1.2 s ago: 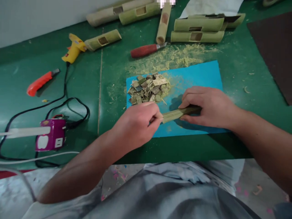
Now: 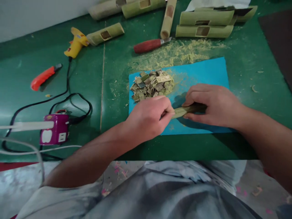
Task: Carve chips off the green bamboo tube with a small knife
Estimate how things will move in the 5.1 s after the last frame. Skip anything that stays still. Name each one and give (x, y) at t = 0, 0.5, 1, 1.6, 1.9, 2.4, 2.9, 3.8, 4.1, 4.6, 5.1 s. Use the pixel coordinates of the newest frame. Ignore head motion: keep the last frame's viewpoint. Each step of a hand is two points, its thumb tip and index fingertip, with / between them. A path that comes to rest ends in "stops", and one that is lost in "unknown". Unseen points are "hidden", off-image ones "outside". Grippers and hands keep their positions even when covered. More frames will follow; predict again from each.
green bamboo tube without a slot: (197, 108) (194, 109) (197, 108) (195, 108) (194, 108) (195, 107) (197, 107) (204, 112) (204, 112) (203, 113) (241, 101)
small thin dark carving knife: (164, 114) (153, 116) (161, 116) (160, 116) (156, 108) (157, 112) (157, 110) (159, 113) (159, 112) (159, 112) (154, 112)
left hand: (162, 112)/(162, 119) (162, 112)/(161, 119) (164, 113)/(162, 120) (164, 113)/(163, 119) (165, 107)/(164, 111) (167, 110)/(169, 110) (166, 109)/(168, 110) (167, 112)/(169, 112) (168, 112)/(170, 112) (168, 111)/(169, 112) (164, 109)/(165, 110)
right hand: (185, 115)/(186, 112) (185, 116)/(186, 112) (185, 116)/(186, 112) (185, 116)/(186, 112) (185, 115)/(186, 111) (187, 114)/(186, 110) (188, 114)/(186, 109) (255, 68)/(254, 63) (250, 102)/(248, 92) (233, 110)/(230, 99) (270, 82)/(284, 57)

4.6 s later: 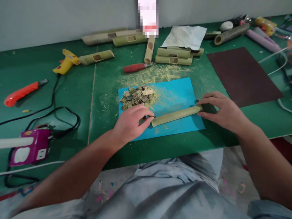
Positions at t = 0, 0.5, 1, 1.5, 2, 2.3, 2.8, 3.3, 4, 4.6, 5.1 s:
green bamboo tube without a slot: (177, 116) (181, 104) (176, 79) (169, 76) (167, 109) (167, 107) (166, 108) (166, 105) (167, 105) stops
small thin dark carving knife: (145, 118) (141, 117) (141, 118) (139, 116) (140, 115) (143, 117) (142, 114) (145, 124) (147, 125) (142, 125) (141, 122)
left hand: (152, 116)/(153, 117) (148, 114)/(149, 115) (149, 116)/(151, 116) (146, 114)/(147, 114) (148, 112)/(150, 111) (151, 115)/(154, 114) (148, 112)/(151, 113) (148, 120)/(151, 120) (148, 125)/(152, 124) (151, 124)/(151, 123) (150, 120)/(150, 123)
right hand: (198, 113)/(196, 105) (204, 94)/(206, 83) (189, 81)/(190, 54) (168, 88)/(164, 79) (170, 111)/(162, 108) (170, 113)/(163, 110) (164, 117)/(159, 112) (162, 116)/(158, 114) stops

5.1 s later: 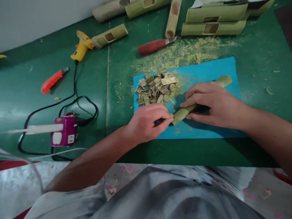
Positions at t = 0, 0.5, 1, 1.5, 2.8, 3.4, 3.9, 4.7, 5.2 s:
small thin dark carving knife: (160, 120) (160, 118) (157, 123) (160, 120) (160, 118) (160, 116) (162, 114) (165, 112) hidden
left hand: (171, 119)/(171, 123) (171, 118)/(169, 124) (171, 118)/(169, 124) (172, 118)/(169, 124) (170, 118)/(170, 122) (169, 116)/(166, 122) (172, 114)/(162, 122) (172, 112)/(165, 119) (174, 116)/(163, 124)

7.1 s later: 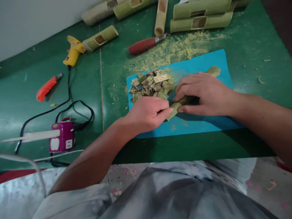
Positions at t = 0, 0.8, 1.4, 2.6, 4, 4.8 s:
green bamboo tube without a slot: (191, 97) (191, 97) (190, 97) (190, 96) (190, 96) (197, 99)
small thin dark carving knife: (160, 111) (160, 111) (160, 110) (155, 118) (154, 120) (157, 124)
left hand: (171, 110)/(157, 120) (169, 113)/(157, 122) (171, 108)/(159, 116) (165, 114)/(168, 116) (165, 118)/(167, 118) (166, 121)/(169, 118)

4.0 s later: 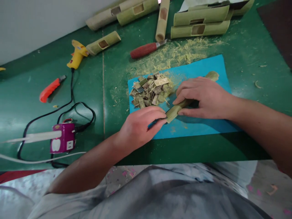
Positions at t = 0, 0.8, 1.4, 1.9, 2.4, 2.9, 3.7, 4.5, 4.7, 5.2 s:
green bamboo tube without a slot: (190, 99) (197, 102) (196, 102) (197, 103) (197, 103) (197, 103) stops
small thin dark carving knife: (155, 122) (157, 126) (155, 125) (154, 117) (157, 125) (155, 126) hidden (156, 122) (159, 117) (157, 121)
left hand: (166, 120)/(167, 120) (167, 123)/(169, 121) (164, 120)/(167, 120) (163, 117)/(164, 112) (168, 125)/(170, 120) (167, 122)/(170, 122) (170, 122)/(170, 123) (168, 118)/(169, 121) (169, 118)/(169, 121) (169, 116)/(171, 117)

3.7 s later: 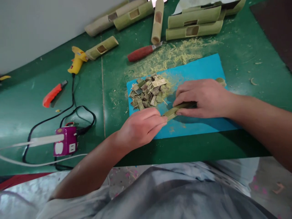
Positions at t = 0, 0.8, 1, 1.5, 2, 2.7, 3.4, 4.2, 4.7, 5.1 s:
small thin dark carving knife: hidden (154, 122) (157, 117) (155, 121) (152, 125) hidden hidden hidden hidden hidden
left hand: (168, 121)/(168, 122) (166, 118)/(167, 121) (166, 117)/(167, 121) (167, 116)/(169, 116) (163, 122)/(166, 121) (166, 123)/(167, 124) (166, 121)/(165, 125) stops

